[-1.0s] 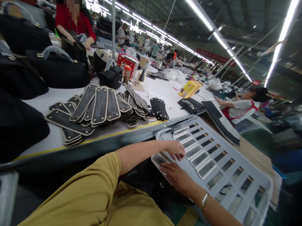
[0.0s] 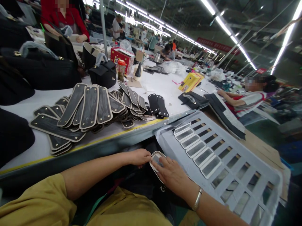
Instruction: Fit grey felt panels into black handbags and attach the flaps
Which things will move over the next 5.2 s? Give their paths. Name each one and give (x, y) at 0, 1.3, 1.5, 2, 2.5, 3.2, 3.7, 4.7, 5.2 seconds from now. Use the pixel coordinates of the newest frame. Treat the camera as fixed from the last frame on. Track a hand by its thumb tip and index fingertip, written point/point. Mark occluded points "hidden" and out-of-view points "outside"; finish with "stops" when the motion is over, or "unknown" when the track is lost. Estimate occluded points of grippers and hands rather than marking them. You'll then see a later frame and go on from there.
grey felt panel with cream border: (166, 171) (165, 170) (166, 172) (171, 171) (171, 173) (186, 183) (184, 182) (176, 179) (176, 181)
black handbag: (163, 188) (161, 183) (161, 186) (163, 186) (163, 188) (175, 196) (176, 194) (174, 197) (172, 197)
left hand: (151, 159)/(148, 164) (146, 149)/(144, 157) (148, 155)/(148, 162) (148, 155)/(148, 162) (149, 153)/(148, 154) (161, 166)/(164, 169) (165, 188)/(171, 174) (170, 200)/(180, 187) (179, 212)/(188, 192)
right hand: (159, 172)/(151, 161) (159, 170)/(151, 159) (158, 170)/(151, 159) (157, 170)/(151, 162) (157, 171)/(151, 163) (163, 177)/(161, 157) (170, 177)/(165, 158) (205, 207)/(198, 195) (202, 199)/(197, 194)

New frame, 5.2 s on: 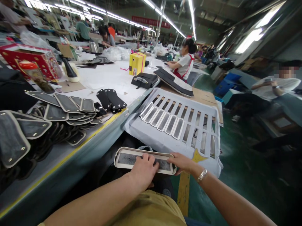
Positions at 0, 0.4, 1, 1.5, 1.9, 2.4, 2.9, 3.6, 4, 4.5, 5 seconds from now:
black handbag: (145, 178) (145, 177) (141, 177) (139, 176) (139, 176) (141, 176) (143, 174) stops
left hand: (153, 187)/(156, 164) (161, 191)/(163, 166) (161, 186)/(161, 167) (159, 181)/(160, 166) (160, 181)/(160, 166) (160, 185)/(163, 166) (162, 183)/(164, 164) (161, 179)/(163, 163) (160, 169)/(163, 164) stops
right hand: (168, 162)/(165, 160) (165, 158)/(164, 158) (172, 166)/(175, 174) (170, 166)/(171, 172) (173, 164)/(171, 173) (172, 167)/(172, 172) (176, 167)/(179, 174) (175, 164)/(176, 171) (175, 165)/(176, 173) (173, 164)/(176, 173) (173, 163)/(175, 171)

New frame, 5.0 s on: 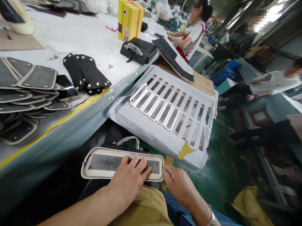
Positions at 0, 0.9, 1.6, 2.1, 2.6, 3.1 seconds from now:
grey felt panel with cream border: (124, 164) (123, 164) (130, 163) (131, 173) (132, 166) (135, 166)
black handbag: (121, 183) (121, 183) (123, 184) (122, 195) (124, 186) (128, 183)
left hand: (147, 175)/(150, 169) (147, 176)/(150, 169) (144, 184)/(149, 169) (114, 173)/(124, 152) (84, 156)/(88, 164) (90, 157)/(94, 160)
right hand: (164, 169)/(165, 179) (160, 165)/(162, 171) (156, 163)/(160, 170) (156, 165)/(161, 168) (157, 163)/(159, 167) (158, 162)/(159, 167)

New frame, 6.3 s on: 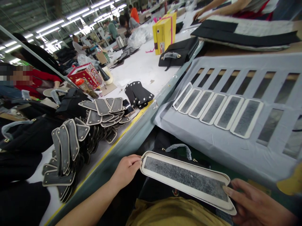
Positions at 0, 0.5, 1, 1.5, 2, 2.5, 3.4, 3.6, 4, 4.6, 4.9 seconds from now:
grey felt panel with cream border: (186, 178) (185, 177) (183, 180) (175, 178) (175, 178) (177, 183) (174, 175) (177, 177) (176, 178) (177, 182) (177, 184)
black handbag: (178, 195) (177, 193) (178, 198) (175, 200) (172, 200) (172, 206) (172, 196) (175, 199) (174, 202) (174, 208) (173, 209)
left hand: (141, 161)/(148, 164) (142, 158)/(143, 162) (146, 161)/(141, 161) (148, 164)/(144, 164) (145, 161)/(138, 162) (139, 165)/(136, 165) (147, 157)/(147, 144) (155, 160)/(161, 151) (158, 159)/(163, 159) (156, 163)/(151, 166) (153, 164)/(150, 169)

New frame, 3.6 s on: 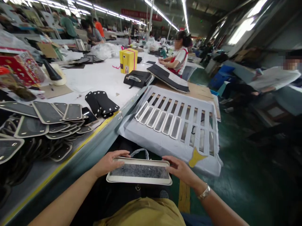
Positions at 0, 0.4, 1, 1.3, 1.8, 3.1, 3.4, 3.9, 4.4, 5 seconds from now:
grey felt panel with cream border: (140, 171) (139, 172) (140, 175) (141, 175) (141, 174) (141, 178) (142, 177) (140, 175) stops
black handbag: (139, 189) (139, 191) (138, 196) (138, 196) (137, 195) (138, 200) (138, 198) (138, 196) (138, 194) (138, 191)
left hand: (122, 162)/(127, 154) (125, 161)/(129, 160) (124, 163)/(119, 168) (121, 165)/(118, 170) (118, 163)/(120, 165) (117, 171)/(122, 170) (120, 176)/(125, 165) (128, 157)/(126, 160) (143, 162)/(138, 162) (140, 163)/(139, 162)
right hand: (165, 167)/(162, 159) (164, 163)/(159, 163) (163, 164)/(165, 171) (163, 166)/(167, 173) (161, 164)/(161, 169) (164, 172)/(160, 172) (167, 174)/(159, 166) (159, 164)/(154, 166) (153, 164)/(145, 165) (146, 163)/(138, 162)

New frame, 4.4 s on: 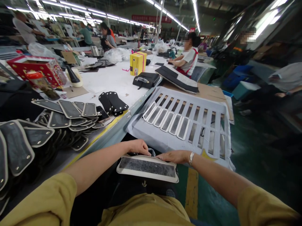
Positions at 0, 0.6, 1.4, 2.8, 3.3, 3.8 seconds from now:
left hand: (151, 156)/(146, 157) (148, 157)/(147, 157) (133, 154)/(135, 154) (158, 181)/(162, 176) (164, 179)/(163, 183) (162, 180)/(163, 180)
right hand: (160, 158)/(153, 160) (153, 157)/(146, 156) (134, 154)/(136, 162) (177, 180)/(173, 175) (175, 181)/(173, 182) (175, 181)/(172, 181)

